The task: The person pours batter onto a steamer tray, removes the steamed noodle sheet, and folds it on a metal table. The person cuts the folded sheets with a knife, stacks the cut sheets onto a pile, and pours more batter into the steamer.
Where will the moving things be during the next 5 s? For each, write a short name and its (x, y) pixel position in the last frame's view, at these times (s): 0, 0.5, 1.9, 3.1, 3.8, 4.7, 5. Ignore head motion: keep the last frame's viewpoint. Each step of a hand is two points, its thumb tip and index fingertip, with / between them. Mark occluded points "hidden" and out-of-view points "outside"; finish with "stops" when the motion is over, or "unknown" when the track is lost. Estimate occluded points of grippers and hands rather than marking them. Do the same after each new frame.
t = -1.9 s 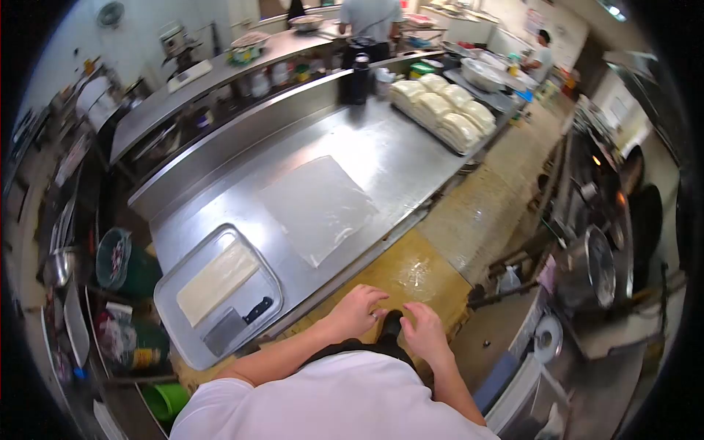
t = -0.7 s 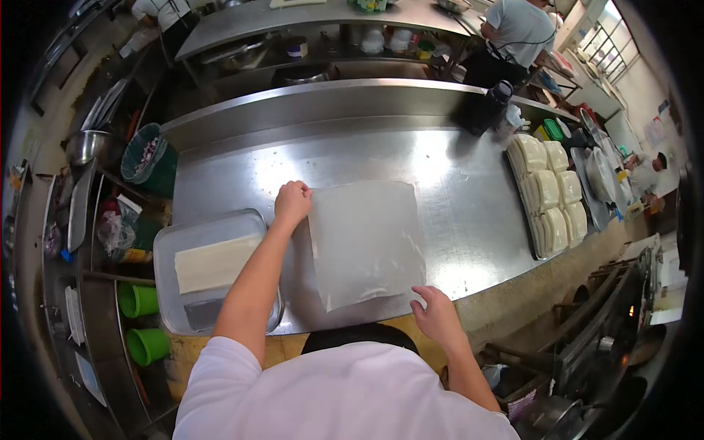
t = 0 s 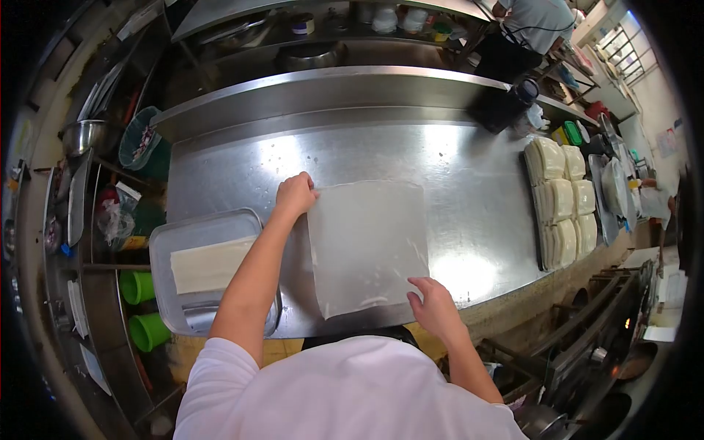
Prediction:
thin translucent rice noodle sheet: (368, 246) (370, 244) (375, 243) (368, 269) (367, 266) (358, 274) (367, 268)
left hand: (316, 194)/(309, 191) (325, 194)/(316, 189) (324, 197)/(317, 195) (304, 273)/(301, 265) (307, 232)/(305, 225) (328, 244)/(323, 241) (332, 236)/(325, 233)
right hand: (411, 294)/(411, 280) (418, 269)/(417, 255) (423, 187)/(422, 189) (408, 247)/(418, 222) (307, 264)/(313, 233) (365, 240)/(359, 243) (415, 231)/(411, 229)

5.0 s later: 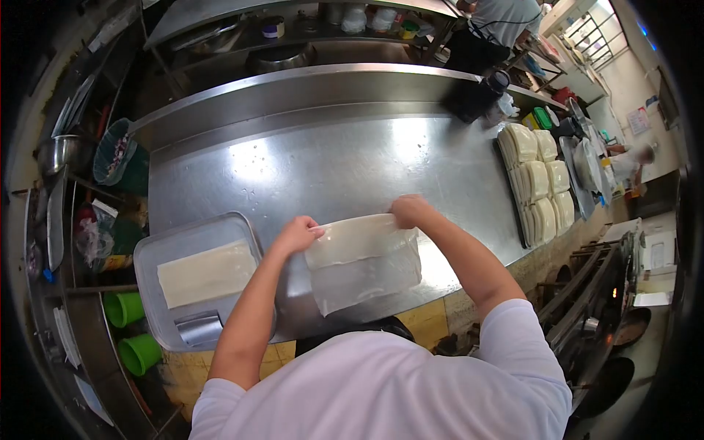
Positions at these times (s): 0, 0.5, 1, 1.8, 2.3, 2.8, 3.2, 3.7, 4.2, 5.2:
thin translucent rice noodle sheet: (363, 258) (366, 259) (376, 277) (377, 291) (377, 293) (386, 292) (473, 306) (443, 290) (254, 315) (197, 277)
left hand: (322, 231)/(315, 230) (322, 245)/(315, 240) (327, 286)/(325, 278) (313, 309)/(308, 304) (331, 304)/(322, 299) (346, 297)/(338, 300) (491, 297)/(481, 300) (506, 314)/(487, 321) (190, 310)/(190, 313) (148, 273)/(150, 275)
right hand: (402, 220)/(397, 218) (421, 219)/(420, 219) (439, 250)/(437, 249) (335, 291)/(334, 285) (347, 296)/(347, 289) (431, 311)/(429, 306) (454, 304)/(452, 301) (460, 297)/(452, 283) (297, 310)/(289, 305) (226, 267)/(224, 257)

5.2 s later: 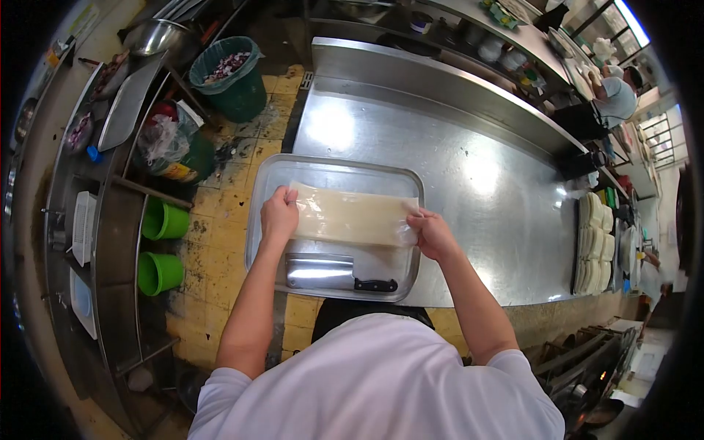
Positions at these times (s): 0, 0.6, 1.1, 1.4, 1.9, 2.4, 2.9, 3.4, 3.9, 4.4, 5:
steel cleaver with black handle: (333, 274) (333, 274) (339, 277) (338, 276) (360, 226) (355, 221) (356, 223) (355, 227) (343, 250) (341, 272) (341, 275)
left hand: (295, 191)/(291, 194) (297, 219)/(282, 215) (308, 255)/(294, 246) (321, 272)/(308, 260) (334, 284)/(334, 274) (314, 268)/(314, 258) (344, 202)/(343, 184) (363, 194)/(363, 184) (276, 192)/(276, 185) (318, 243)/(317, 234) (332, 249)/(331, 239)
right hand: (409, 216)/(401, 207) (422, 225)/(421, 217) (370, 290)/(366, 280) (365, 299)/(366, 288) (365, 256)/(356, 270) (360, 248)/(345, 265) (356, 250)/(345, 266) (354, 247)/(344, 267) (361, 287)/(362, 279) (365, 282)/(365, 266) (379, 210)/(382, 201)

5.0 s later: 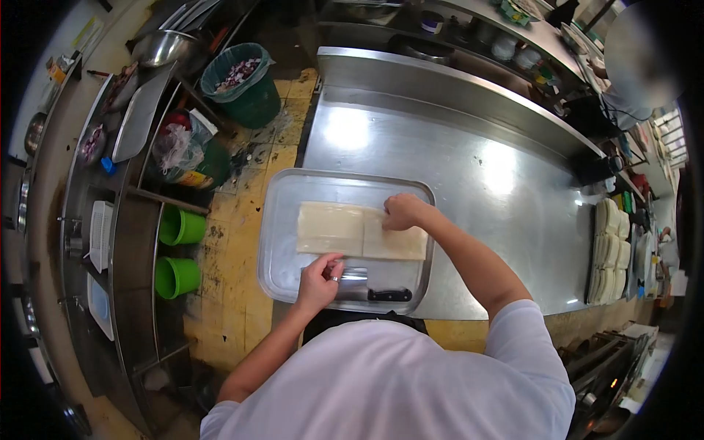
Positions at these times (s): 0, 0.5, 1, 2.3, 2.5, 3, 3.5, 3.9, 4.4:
cut piece of folded noodle sheets: (330, 229) (330, 229) (335, 230) (331, 232) (331, 235) (439, 299) (531, 356) (568, 350) (612, 311)
cut piece of folded noodle sheets: (395, 235) (393, 237) (396, 263) (429, 326) (441, 334) (488, 363) (523, 394) (556, 385) (591, 365)
left hand: (341, 266)/(340, 256) (331, 267)/(329, 257) (332, 218)/(330, 202) (331, 225)/(334, 222) (329, 229)/(333, 228) (451, 304)/(450, 297) (543, 360)/(539, 356) (578, 351)/(573, 351) (619, 313)/(616, 312)
right hand: (389, 225)/(392, 215) (395, 240)/(387, 233) (405, 267)/(397, 260) (442, 342)/(439, 324) (454, 350)/(451, 331) (499, 379)/(500, 361) (530, 408)/(532, 396) (562, 396)/(564, 386) (598, 372)/(598, 364)

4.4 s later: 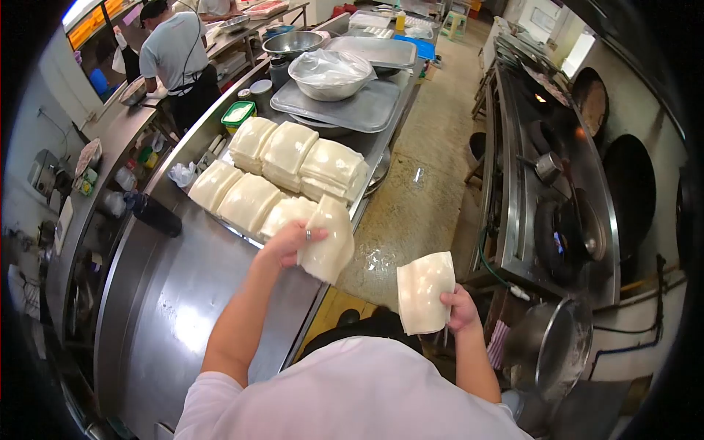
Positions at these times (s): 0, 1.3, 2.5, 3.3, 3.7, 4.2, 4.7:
cut piece of folded noodle sheets: (327, 239) (291, 201) hidden hidden hidden hidden hidden
cut piece of folded noodle sheets: (426, 293) (356, 194) (295, 231) (295, 231) hidden hidden hidden
left hand: (326, 233)/(331, 229) (336, 187)/(337, 187) (270, 244)/(262, 250) (300, 371)/(295, 371) outside outside outside
right hand: (443, 296)/(431, 282) (364, 165)/(346, 175) (306, 197)/(297, 188) (299, 356)/(290, 358) outside outside outside

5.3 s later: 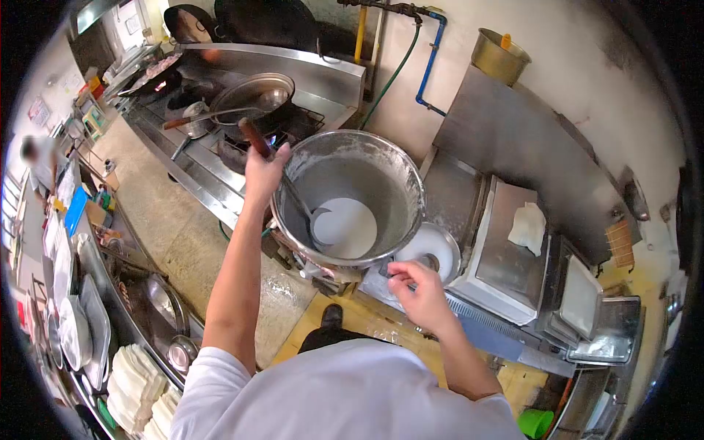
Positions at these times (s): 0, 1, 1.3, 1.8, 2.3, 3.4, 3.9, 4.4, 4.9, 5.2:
long metal ladle with wooden handle: (286, 184) (387, 227) (373, 219) (367, 225) (366, 213) (366, 218) (359, 209) (382, 204) (405, 230) (413, 222)
left hand: (278, 144)/(267, 140) (319, 206)/(310, 191) stops
right hand: (393, 282)/(392, 269) (430, 244)/(439, 246) (423, 247)/(425, 239) (421, 258)/(415, 241) (415, 247)/(413, 236) (420, 243)/(420, 239) (407, 234)/(405, 230) (415, 235)/(418, 234) (432, 250)/(432, 249) (434, 239)/(434, 239)

